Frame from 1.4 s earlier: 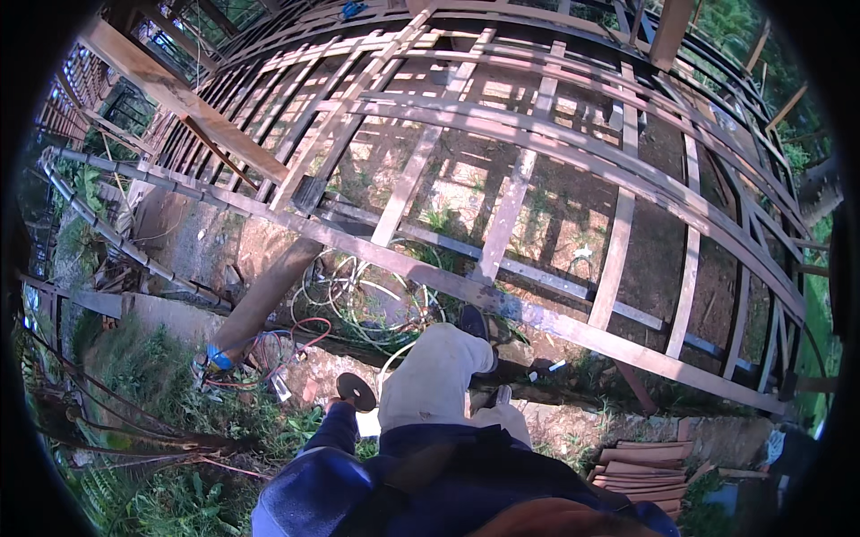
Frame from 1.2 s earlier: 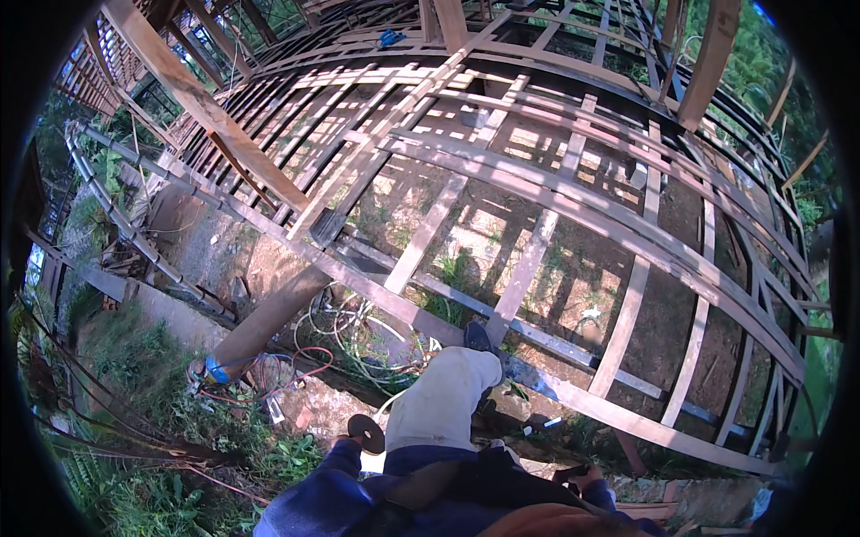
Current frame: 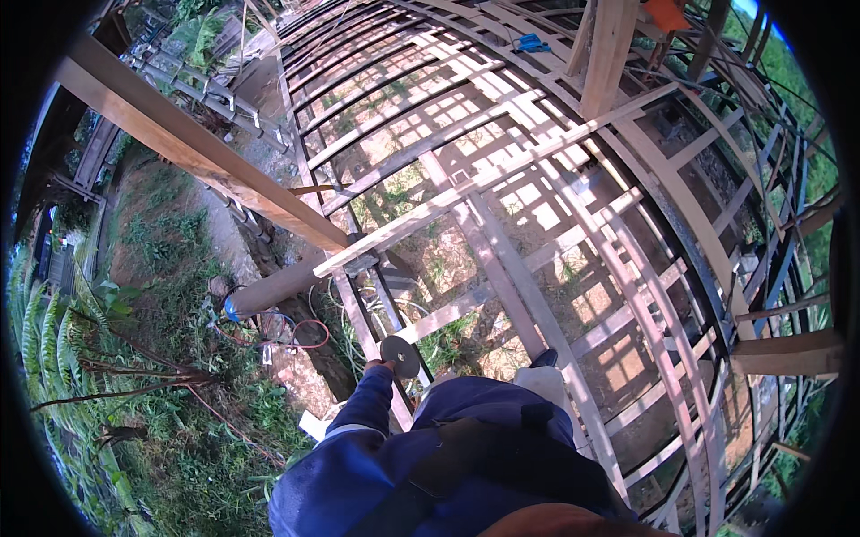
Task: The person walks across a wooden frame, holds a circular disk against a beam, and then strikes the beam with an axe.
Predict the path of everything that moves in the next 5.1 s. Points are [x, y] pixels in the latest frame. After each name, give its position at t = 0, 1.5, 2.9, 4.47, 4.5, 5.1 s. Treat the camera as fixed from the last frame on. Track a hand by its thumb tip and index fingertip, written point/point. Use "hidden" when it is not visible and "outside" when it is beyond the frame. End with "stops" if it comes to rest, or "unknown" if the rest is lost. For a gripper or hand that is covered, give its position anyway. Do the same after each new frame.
gray abrasive disk: [400, 357] [489, 201] [491, 49] [603, 4] stops
black hand axe: hidden [671, 225] [573, 1] outside stops
left hand: [391, 362]/[382, 366] [484, 199]/[476, 211] [485, 47]/[484, 54] outside/[591, 1] outside/[592, 0] outside
right hand: [570, 460]/[586, 453] [671, 226]/[677, 220] [574, 3]/outside outside/[622, 4] stops

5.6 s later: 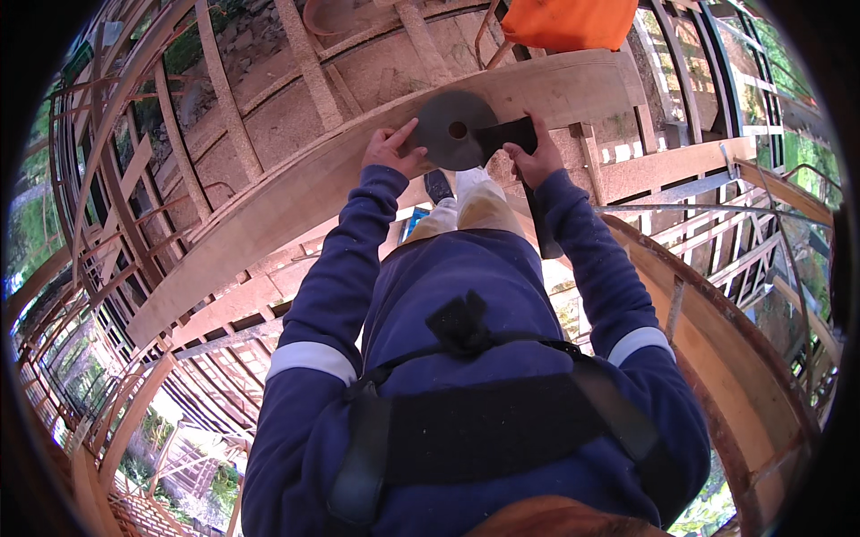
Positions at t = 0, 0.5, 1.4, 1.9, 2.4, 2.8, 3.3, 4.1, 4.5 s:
black hand axe: [527, 168] [522, 171] [537, 164] [540, 161] [526, 158] [532, 148] [534, 161] [527, 171] [528, 179]
right hand: [508, 146]/[526, 115] [506, 140]/[526, 111] [511, 149]/[527, 115] [516, 140]/[531, 107] [504, 135]/[521, 103] [515, 123]/[545, 98] [515, 158]/[511, 129] [508, 173]/[485, 140] [511, 183]/[479, 158]

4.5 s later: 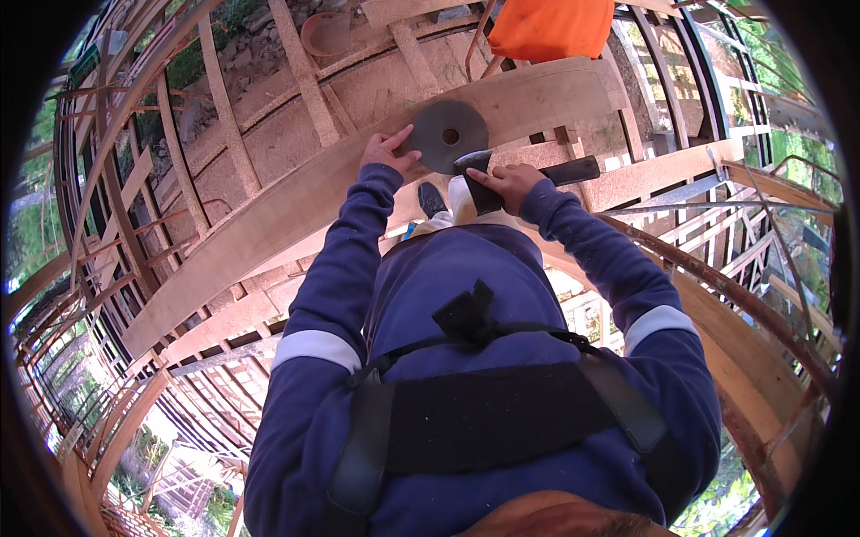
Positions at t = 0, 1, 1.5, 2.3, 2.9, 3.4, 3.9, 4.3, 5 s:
black hand axe: [517, 183] [519, 173] [525, 178] [522, 170] [524, 160] [519, 167] [517, 174] [512, 158] [522, 156]
right hand: [501, 188]/[469, 164] [502, 178]/[475, 151] [508, 182]/[485, 150] [508, 144]/[512, 141] [506, 142]/[520, 131] [501, 144]/[514, 130] [492, 155]/[506, 137] [506, 129]/[521, 124] [499, 135]/[514, 123]

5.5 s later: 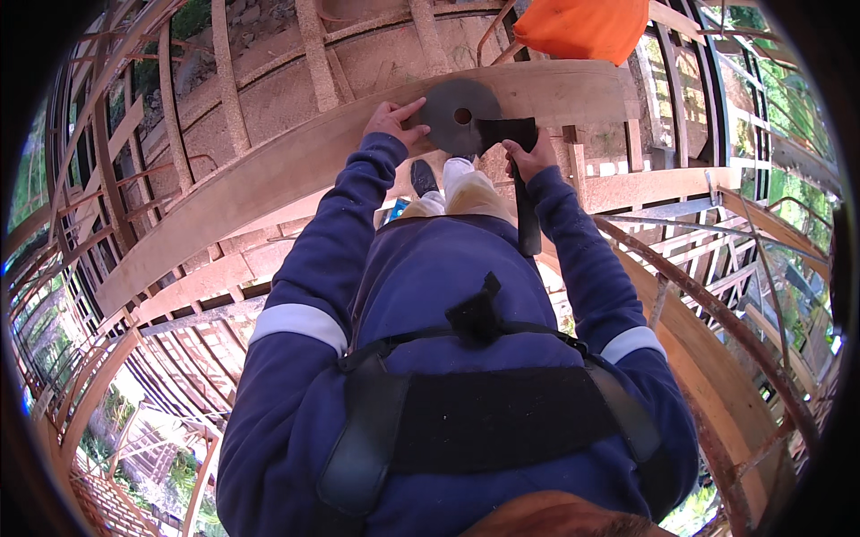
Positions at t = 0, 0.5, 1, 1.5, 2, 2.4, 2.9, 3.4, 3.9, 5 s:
black hand axe: [521, 166] [524, 155] [519, 162] [511, 167] [527, 158] [530, 154] [517, 171] [538, 149] [522, 153] [521, 167]
right hand: [506, 137]/[524, 128] [516, 126]/[535, 123] [502, 162]/[493, 136] [498, 167]/[481, 142] [506, 164]/[488, 139] [509, 159]/[494, 135] [501, 168]/[484, 146] [527, 128]/[535, 109] [514, 126]/[545, 110] [509, 129]/[540, 106]

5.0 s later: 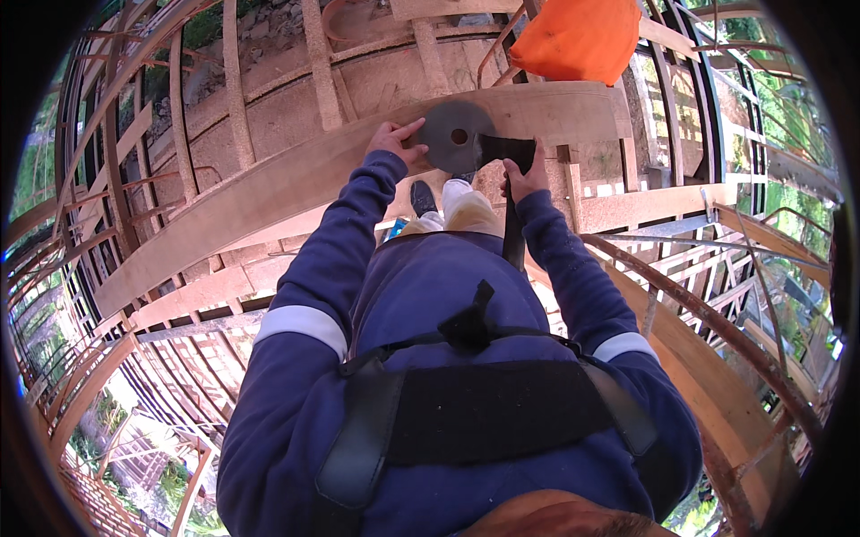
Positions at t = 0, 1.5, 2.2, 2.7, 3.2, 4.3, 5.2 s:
black hand axe: [516, 187] [525, 191] [548, 192] [521, 211] [521, 189] [397, 103] [348, 60]
left hand: [424, 149]/[421, 119] [423, 151]/[422, 121] [472, 155]/[485, 127] [522, 196]/[526, 159] [449, 160]/[442, 126] [274, 185]/[248, 209] unknown
right hand: [505, 149]/[535, 126] [514, 167]/[538, 139] [551, 158]/[545, 118] [537, 176]/[490, 161] [525, 163]/[495, 135] [421, 102]/[410, 91] [368, 99]/[365, 89]

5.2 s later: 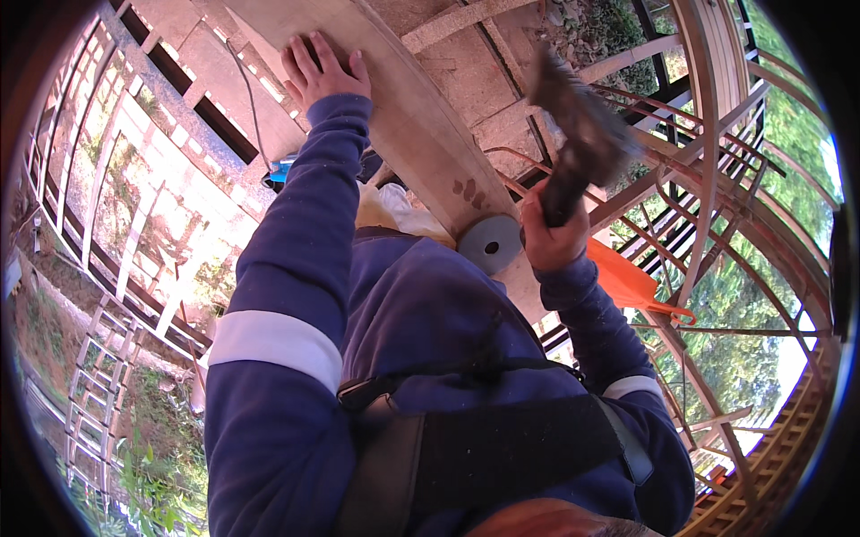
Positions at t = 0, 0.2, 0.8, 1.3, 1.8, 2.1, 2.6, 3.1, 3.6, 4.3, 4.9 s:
black hand axe: [572, 168] [518, 167] [568, 154] [570, 165] [582, 165] [513, 188] [533, 213] [567, 263] [474, 297] [467, 286] [470, 285]
right hand: [531, 196]/[540, 186] [516, 208]/[524, 198] [540, 211]/[547, 200] [537, 218]/[543, 209] [545, 214]/[548, 206] [521, 226]/[526, 215] [532, 242]/[536, 240] [547, 275]/[547, 257] [474, 291]/[465, 294] [466, 278]/[455, 281] [471, 276]/[461, 276]

